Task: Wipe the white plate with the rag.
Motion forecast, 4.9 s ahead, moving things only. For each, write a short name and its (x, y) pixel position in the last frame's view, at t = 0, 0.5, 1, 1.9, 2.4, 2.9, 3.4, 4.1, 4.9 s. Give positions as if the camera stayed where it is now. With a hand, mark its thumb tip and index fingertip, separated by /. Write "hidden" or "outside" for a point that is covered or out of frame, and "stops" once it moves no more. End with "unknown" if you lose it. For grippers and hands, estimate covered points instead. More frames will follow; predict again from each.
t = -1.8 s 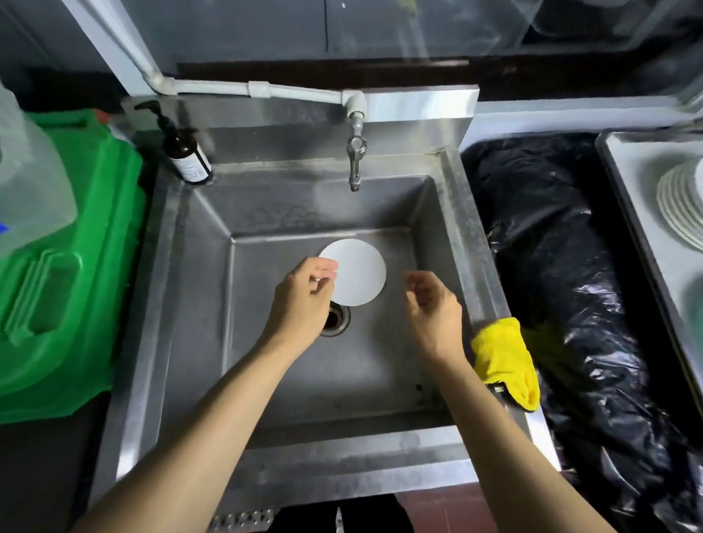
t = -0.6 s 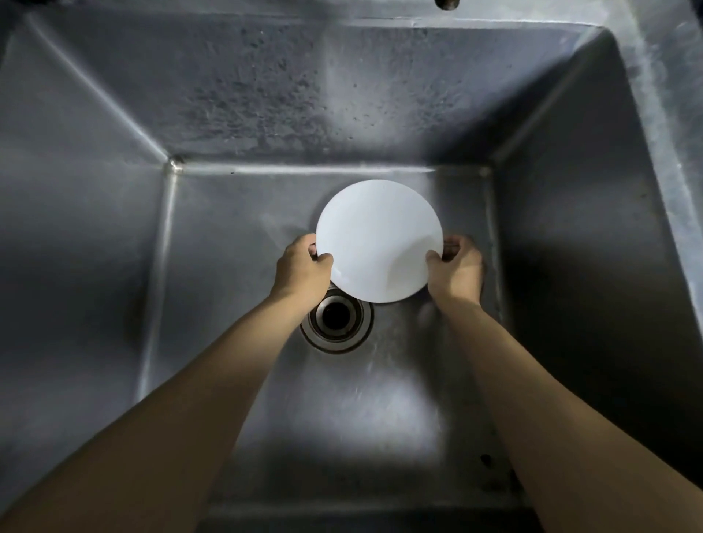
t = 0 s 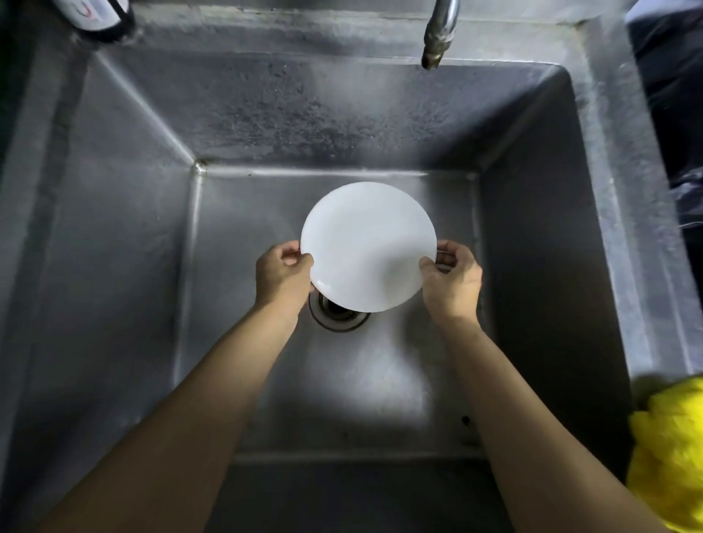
small white plate: (369, 246) (342, 285) (354, 293) (428, 390) (499, 404) (533, 406) hidden hidden hidden
yellow rag: (672, 453) (672, 453) (672, 453) (679, 444) (638, 403) outside (531, 173) (455, 216) (578, 239)
left hand: (310, 260)/(313, 249) (243, 252)/(257, 222) (258, 227)/(289, 172) (239, 326)/(243, 283) (238, 309)/(249, 250) unknown
right hand: (429, 258)/(437, 244) (413, 328)/(431, 316) (431, 349)/(434, 316) (671, 485)/outside (667, 482)/outside unknown

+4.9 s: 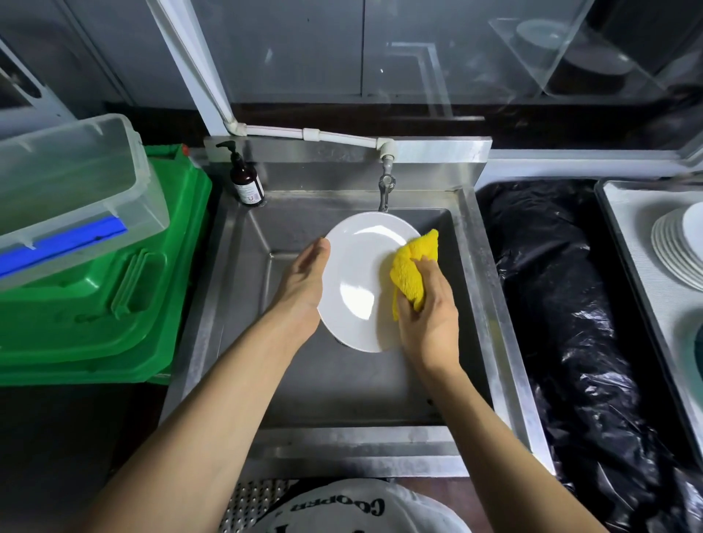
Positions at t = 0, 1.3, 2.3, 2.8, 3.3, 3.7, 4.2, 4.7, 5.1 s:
small white plate: (373, 282) (367, 280) (358, 266) (353, 258) (357, 242) (359, 236) (374, 250) stops
yellow rag: (413, 270) (356, 266) (406, 218) (385, 281) (374, 272) (386, 286) (422, 300) (429, 304) (428, 310)
left hand: (328, 243)/(331, 242) (313, 235)/(316, 234) (306, 212)/(304, 213) (301, 205)/(301, 209) (299, 197)/(302, 202) (322, 190)/(333, 199) (321, 231)/(323, 238) (318, 215)/(326, 222) (308, 206)/(327, 215)
right hand: (398, 293)/(414, 258) (335, 302)/(340, 267) (384, 243)/(396, 212) (358, 317)/(372, 283) (350, 307)/(352, 267) (362, 279)/(371, 253) (404, 267)/(405, 250) (421, 263)/(414, 248) (423, 263)/(417, 272)

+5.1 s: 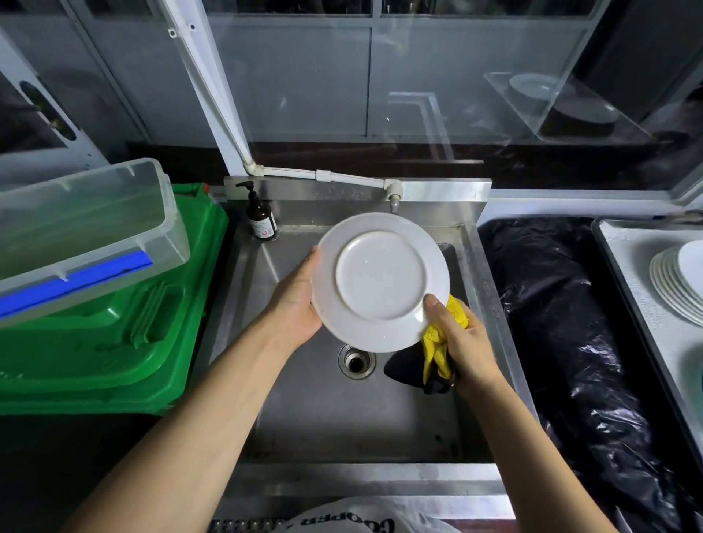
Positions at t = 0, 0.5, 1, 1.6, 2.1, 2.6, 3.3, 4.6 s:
small white plate: (380, 282) (377, 295) (376, 306) (369, 294) (363, 273) (373, 289) (364, 282) (370, 270)
yellow rag: (437, 343) (454, 273) (377, 240) (351, 289) (411, 305) (420, 241) (344, 292) (410, 226)
left hand: (325, 244)/(341, 252) (331, 248)/(342, 250) (350, 258)/(361, 258) (337, 245)/(345, 260) (313, 231)/(325, 241) (334, 245)/(345, 246) (317, 239)/(324, 241) (324, 230)/(328, 237)
right hand: (432, 298)/(426, 306) (444, 272)/(453, 249) (370, 263)/(372, 229) (335, 328)/(327, 295) (415, 330)/(412, 299) (424, 247)/(422, 223) (332, 342)/(326, 300) (410, 234)/(412, 202)

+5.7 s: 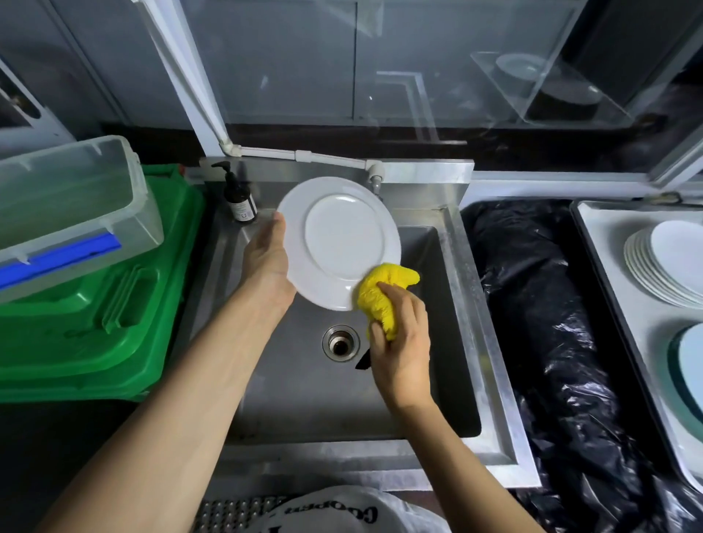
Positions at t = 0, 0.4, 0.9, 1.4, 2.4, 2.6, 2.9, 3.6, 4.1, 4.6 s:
small white plate: (338, 243) (364, 273) (376, 290) (388, 288) (396, 283) (393, 291) (386, 292) (392, 301) (394, 322) (397, 327)
yellow rag: (384, 296) (466, 317) (487, 353) (512, 367) (512, 367) (512, 367) (512, 367) (512, 367) (493, 352) (417, 288)
left hand: (286, 213)/(292, 216) (317, 236)/(322, 245) (332, 250)/(336, 260) (332, 260)/(345, 261) (329, 279)/(333, 271) (326, 276)/(338, 273) (323, 280)/(335, 273) (338, 278)/(342, 267) (346, 293)/(352, 284) (352, 286)/(359, 281)
right hand: (379, 325)/(386, 285) (452, 328)/(470, 307) (469, 375)/(493, 353) (437, 323)/(443, 289) (452, 286)/(453, 279) (449, 286)/(456, 282) (452, 289)/(453, 285) (471, 307)/(469, 310) (474, 359)/(487, 336) (405, 303)/(402, 275)

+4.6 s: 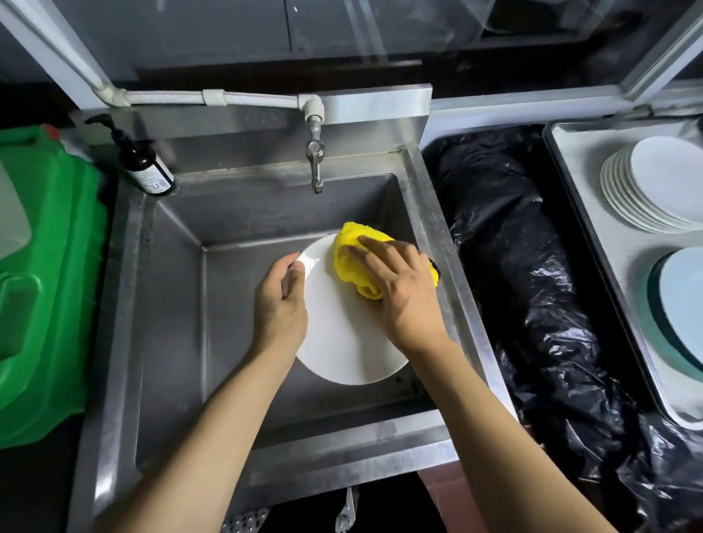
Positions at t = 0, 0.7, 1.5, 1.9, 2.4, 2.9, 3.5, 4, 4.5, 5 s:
small white plate: (357, 308) (335, 289) (336, 296) (353, 306) (376, 303) (432, 288) (566, 254) (678, 219) outside (696, 177)
yellow rag: (373, 260) (360, 328) (452, 317) (466, 326) (479, 337) stops
left hand: (294, 266)/(303, 258) (268, 263)/(274, 258) (268, 280)/(274, 274) (287, 283)/(294, 280) (311, 269)/(323, 269) (369, 249)/(381, 255) (509, 224)/(520, 226) (623, 192)/(639, 193) (664, 171)/(667, 177) (653, 167)/(658, 176)
right hand: (362, 279)/(355, 244) (336, 360)/(342, 322) (438, 338)/(452, 309) (443, 355)/(473, 315) (469, 299)/(454, 292) (504, 301)/(499, 289) (649, 254)/(642, 243) outside outside outside

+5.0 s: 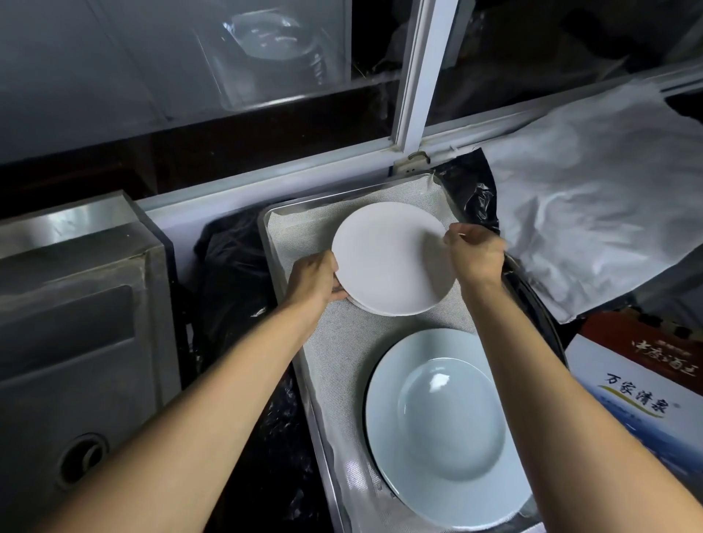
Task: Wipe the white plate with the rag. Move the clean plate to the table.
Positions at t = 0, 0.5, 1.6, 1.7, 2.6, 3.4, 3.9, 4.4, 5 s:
stack of light blue plates: (453, 426) (453, 426) (453, 426) (453, 426) (450, 416) (450, 444) (348, 479) outside hidden
left hand: (327, 263)/(345, 267) (337, 271)/(353, 268) (365, 400)/(372, 386) (374, 418)/(376, 394) (421, 435)/(367, 382) (406, 460)/(366, 391) (292, 517)/(227, 436) outside unknown
right hand: (448, 234)/(444, 231) (446, 236)/(448, 228) (496, 382)/(489, 361) (502, 395)/(503, 369) (483, 405)/(517, 380) (488, 429)/(531, 379) (400, 445)/(433, 371) outside/(163, 467) unknown

